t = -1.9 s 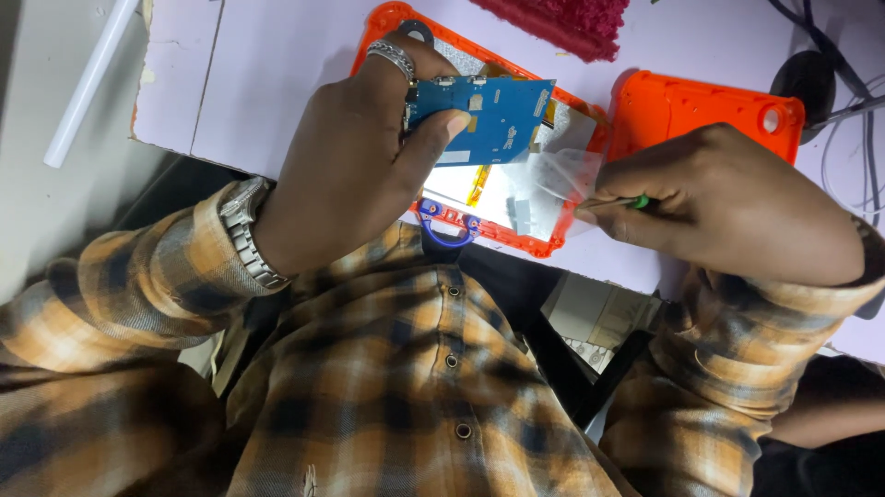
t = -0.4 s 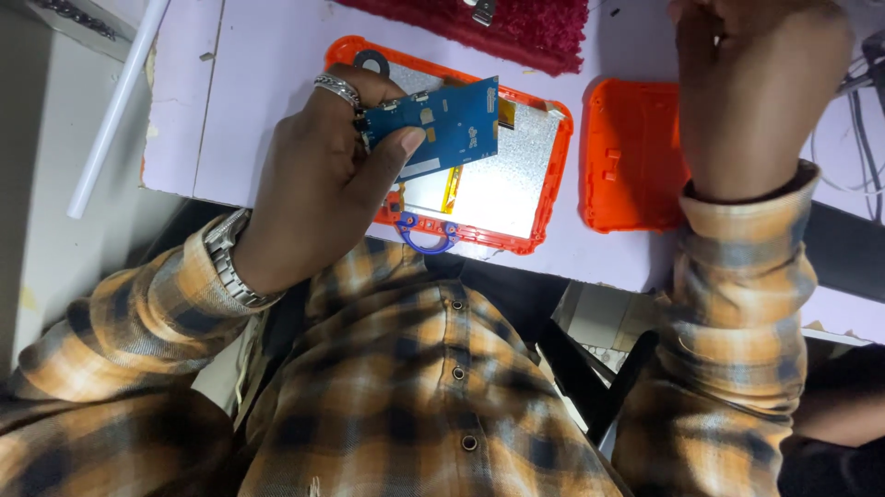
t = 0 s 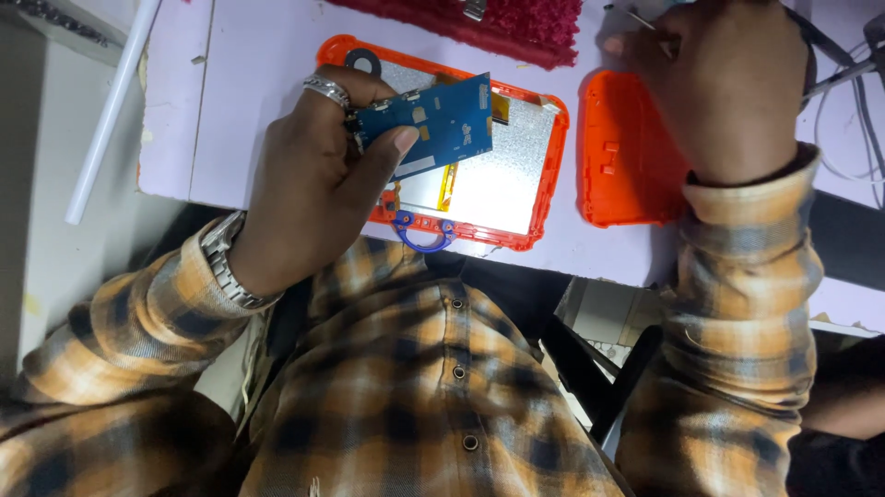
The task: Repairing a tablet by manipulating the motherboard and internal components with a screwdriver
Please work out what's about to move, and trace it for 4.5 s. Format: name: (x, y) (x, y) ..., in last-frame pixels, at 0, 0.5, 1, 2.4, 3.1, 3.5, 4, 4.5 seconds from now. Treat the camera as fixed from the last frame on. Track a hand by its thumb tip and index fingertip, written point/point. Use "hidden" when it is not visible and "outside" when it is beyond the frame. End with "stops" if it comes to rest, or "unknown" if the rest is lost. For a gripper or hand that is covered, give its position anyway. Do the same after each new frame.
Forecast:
blue circuit board: (427, 127) (425, 120) (426, 121) (428, 132) (434, 151) (429, 148) stops
green and black screwdriver: (661, 33) (640, 75) (656, 90) (600, 190) (598, 219) (584, 219) (581, 218) (579, 205)
left hand: (403, 133)/(381, 104) (387, 137)/(384, 94) (385, 132)/(392, 91) (405, 152)/(392, 76) (414, 172)/(419, 137) (414, 168)/(423, 137) stops
right hand: (622, 32)/(658, 52) (641, 81)/(608, 37) (631, 102)/outside (555, 201)/(562, 177) (541, 216)/(496, 195) (530, 216)/(487, 191) (529, 210)/(487, 190) (527, 201)/(487, 183)

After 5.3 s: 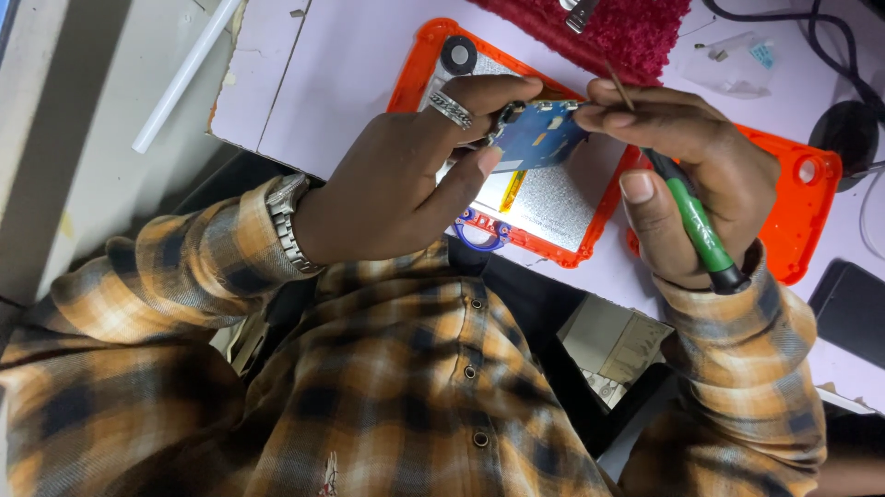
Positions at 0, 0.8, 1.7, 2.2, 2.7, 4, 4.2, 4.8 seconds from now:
blue circuit board: (536, 134) (558, 169) (596, 200) (595, 203) (591, 201) (561, 203) (560, 203) (551, 211)
green and black screwdriver: (683, 197) (640, 207) (728, 239) (686, 238) (674, 235) (653, 251) (655, 253) (575, 250)
left hand: (491, 157)/(527, 88) (482, 204)/(569, 139) (511, 186)/(534, 125) (507, 188)/(539, 137) (524, 256)/(486, 235) (479, 217)/(477, 219) (491, 218)/(476, 219) (497, 207)/(457, 219)
right hand: (630, 169)/(616, 131) (565, 182)/(611, 133) (651, 213)/(654, 199) (702, 223)/(630, 194) (721, 228)/(625, 190) (655, 223)/(604, 199) (603, 235)/(603, 194) (523, 224)/(534, 193)

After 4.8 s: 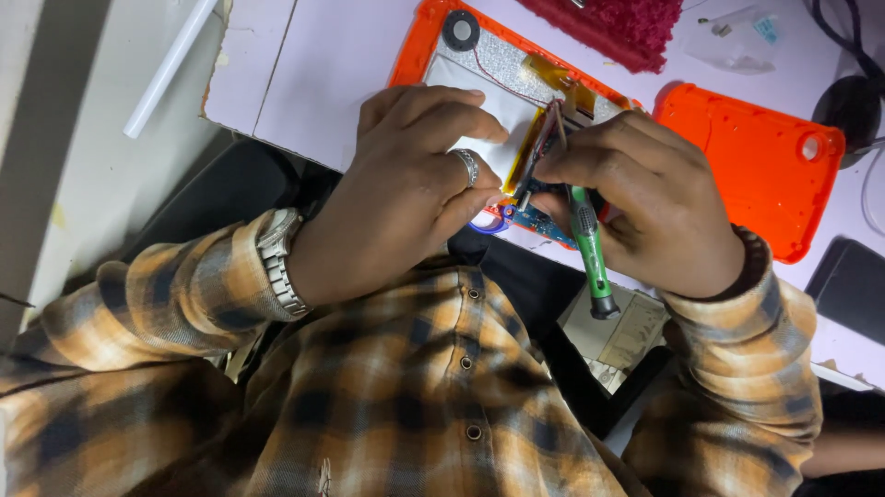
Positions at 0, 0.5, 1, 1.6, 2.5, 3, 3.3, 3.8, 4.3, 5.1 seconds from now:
blue circuit board: (556, 193) (558, 189) (560, 188) (572, 180) stops
green and black screwdriver: (585, 229) (629, 234) (635, 221) outside (797, 91) (789, 84) (793, 78) (804, 79) (786, 180) (624, 187)
left hand: (504, 188)/(463, 201) (497, 200)/(482, 202) (499, 200)/(469, 212) (493, 202)/(463, 224) (500, 239)/(508, 205) (505, 239)/(507, 204) (506, 238)/(509, 203) (506, 235)/(509, 202) (505, 240)/(506, 202) (497, 233)/(499, 197)
right hand: (532, 205)/(543, 172) (587, 226)/(564, 170) (589, 197)/(575, 147) (785, 182)/(829, 117) (831, 58)/outside (779, 58)/outside (770, 62)/outside (777, 66)/outside (685, 170)/outside (558, 198)/(730, 164)

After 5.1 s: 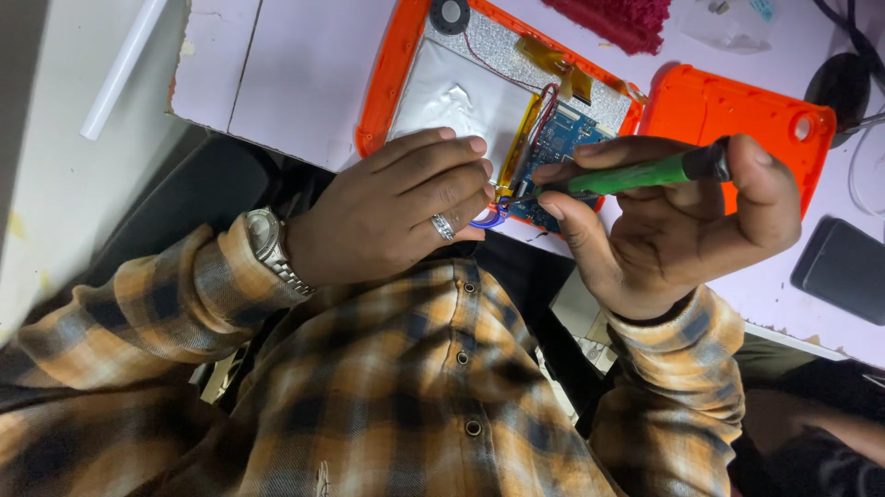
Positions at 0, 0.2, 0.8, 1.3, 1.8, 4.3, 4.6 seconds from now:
green and black screwdriver: (622, 178) (624, 177) (620, 179) (603, 213) (574, 232) hidden (780, 88)
left hand: (489, 230)/(490, 192) (488, 227)/(489, 191) (481, 215)/(488, 191) (489, 227)/(487, 193) (488, 234)/(484, 196) (488, 239)/(492, 198) (488, 261)/(495, 202)
right hand: (552, 191)/(738, 154) (553, 192)/(737, 154) (546, 192)/(727, 159) (577, 226)/(684, 192) (548, 246)/(574, 195) unknown

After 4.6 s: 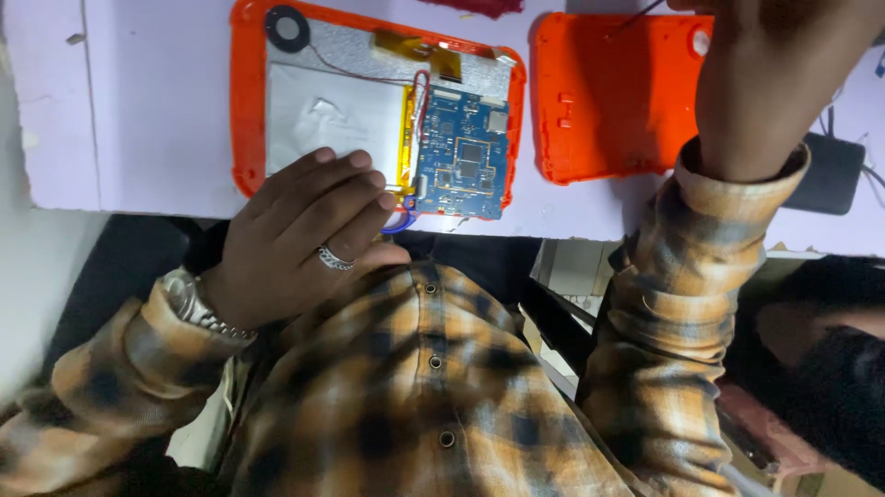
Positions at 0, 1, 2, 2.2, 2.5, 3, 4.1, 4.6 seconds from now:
green and black screwdriver: (643, 12) (489, 211) (473, 217) (472, 216) (472, 206) (441, 185) (445, 181) (480, 191)
left hand: (412, 262)/(391, 203) (385, 217)/(352, 202) (366, 213)/(356, 209) (362, 214)/(356, 207) (380, 217)/(362, 194) (397, 249)/(366, 192) (374, 226)/(361, 218) (402, 247)/(362, 205)
right hand: outside (445, 199)/(545, 171) (564, 211)/(443, 206) (557, 211)/(441, 206) (551, 186)/(438, 200) (425, 190)/(485, 174) (427, 186)/(516, 149) (545, 166)/(448, 194)

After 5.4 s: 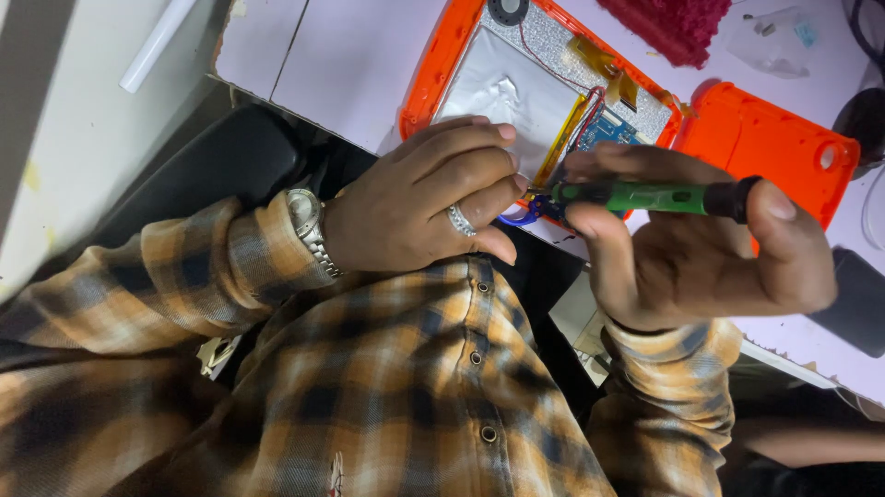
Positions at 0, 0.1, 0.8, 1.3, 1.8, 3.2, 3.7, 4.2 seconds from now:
green and black screwdriver: (644, 197) (641, 205) (621, 201) (605, 199) (608, 189) (576, 202) (582, 204) (587, 209)
left hand: (528, 264)/(520, 181) (524, 266)/(517, 191) (522, 250)/(524, 189) (525, 222)/(517, 164) (527, 223)/(515, 162) (532, 223)/(516, 168) stops
right hand: (700, 225)/(616, 176) (635, 253)/(637, 158) (554, 209)/(684, 154) (557, 205)/(634, 153) (565, 212)/(654, 167) (561, 232)/(598, 182) (566, 228)/(613, 184) (568, 223)/(613, 191)

